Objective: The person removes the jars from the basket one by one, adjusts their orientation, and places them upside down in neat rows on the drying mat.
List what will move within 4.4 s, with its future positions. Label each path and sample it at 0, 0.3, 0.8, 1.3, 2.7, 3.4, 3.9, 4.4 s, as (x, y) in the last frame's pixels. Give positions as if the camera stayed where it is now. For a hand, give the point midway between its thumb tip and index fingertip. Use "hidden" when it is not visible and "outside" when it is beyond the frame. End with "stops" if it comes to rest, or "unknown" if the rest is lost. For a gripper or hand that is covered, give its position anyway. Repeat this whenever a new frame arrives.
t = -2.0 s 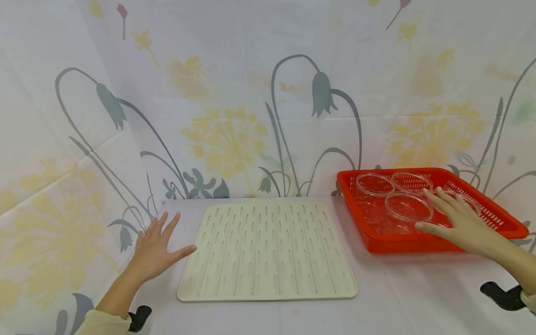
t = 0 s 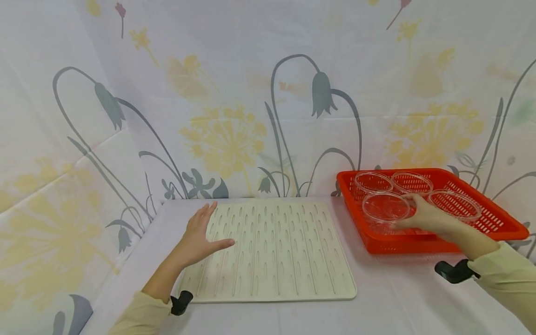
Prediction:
clear plastic jar: (385, 220) (384, 219) (382, 212) (383, 205) (363, 195) (342, 200) (327, 206) (312, 208)
right hand: (397, 210) (394, 209) (393, 201) (391, 191) (362, 181) (339, 188) (324, 195) (313, 200)

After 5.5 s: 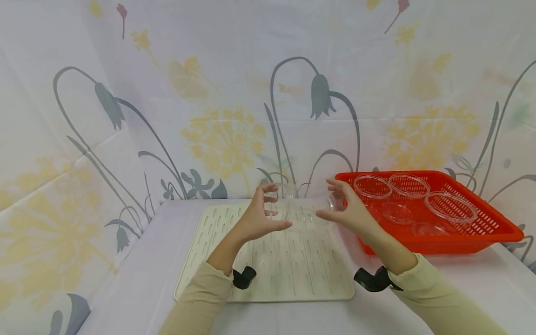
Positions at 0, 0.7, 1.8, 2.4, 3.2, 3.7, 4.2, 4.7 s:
clear plastic jar: (301, 205) (302, 203) (299, 197) (294, 196) (279, 196) (273, 198) (273, 199) (269, 201)
left hand: (286, 202) (280, 196) (284, 213) (281, 211) (255, 218) (237, 228) (211, 240) (194, 252)
right hand: (323, 196) (324, 203) (320, 187) (310, 190) (294, 191) (288, 193) (287, 193) (282, 197)

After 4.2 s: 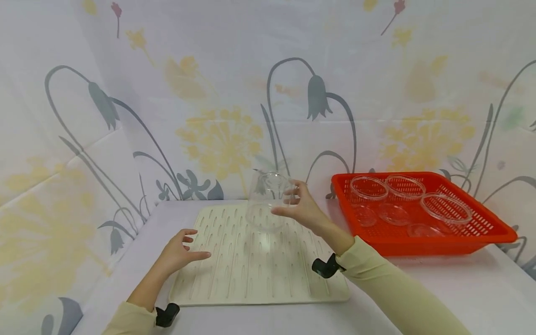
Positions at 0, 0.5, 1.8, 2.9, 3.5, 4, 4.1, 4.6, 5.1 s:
clear plastic jar: (269, 200) (265, 202) (233, 211) (225, 211) stops
left hand: (207, 242) (190, 253) (186, 262) stops
right hand: (284, 194) (278, 198) (245, 205) (240, 207) (242, 215) (254, 211) (259, 208) (277, 204) (297, 194)

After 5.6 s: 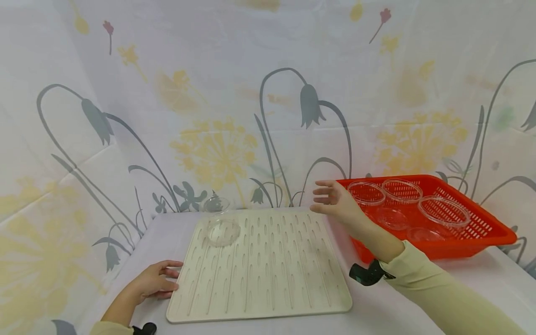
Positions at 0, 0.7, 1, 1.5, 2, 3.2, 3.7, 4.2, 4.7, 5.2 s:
clear plastic jar: (364, 206) (364, 206) (364, 206) (364, 206) (364, 206) hidden (359, 203) (360, 200) (359, 192) (359, 185)
right hand: (315, 194) (341, 179) (350, 176) (359, 171) (369, 171) unknown

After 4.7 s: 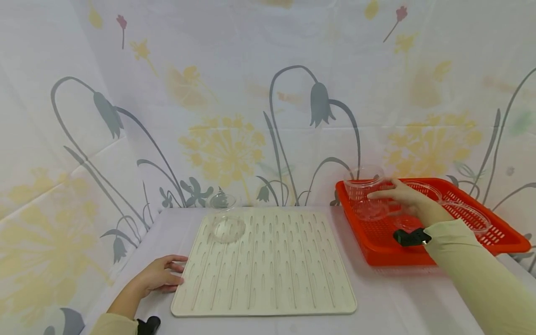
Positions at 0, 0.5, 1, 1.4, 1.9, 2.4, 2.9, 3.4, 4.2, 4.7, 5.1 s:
clear plastic jar: (368, 194) (368, 187) (362, 184) (354, 187) (339, 194) (323, 201) (312, 206) (303, 211) stops
left hand: (188, 270) (191, 261) (210, 245) (234, 236) (253, 224) (268, 215) (281, 208) (291, 206) (281, 204) stops
right hand: (372, 189) (376, 181) (369, 178) (362, 182) (349, 188) (334, 194) (322, 203) (313, 212) (325, 205) (323, 212) (332, 204)

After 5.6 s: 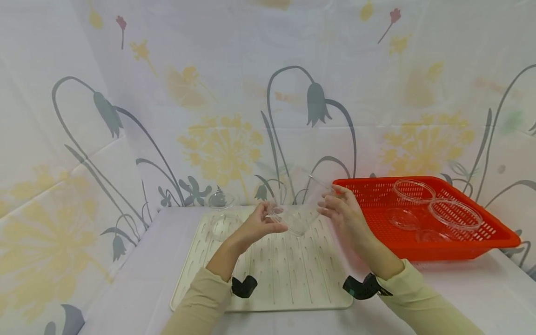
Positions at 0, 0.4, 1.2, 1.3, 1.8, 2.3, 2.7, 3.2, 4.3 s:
clear plastic jar: (298, 202) (297, 203) (296, 196) (295, 196) (294, 196) (292, 204) (291, 209) (289, 212) (288, 213)
left hand: (285, 217) (288, 220) (267, 220) (264, 222) (248, 231) (227, 240) (211, 247) (195, 255) (188, 267)
right hand: (329, 192) (315, 199) (313, 194) (313, 193) (311, 191) (306, 195) (303, 198) (300, 205) (320, 193)

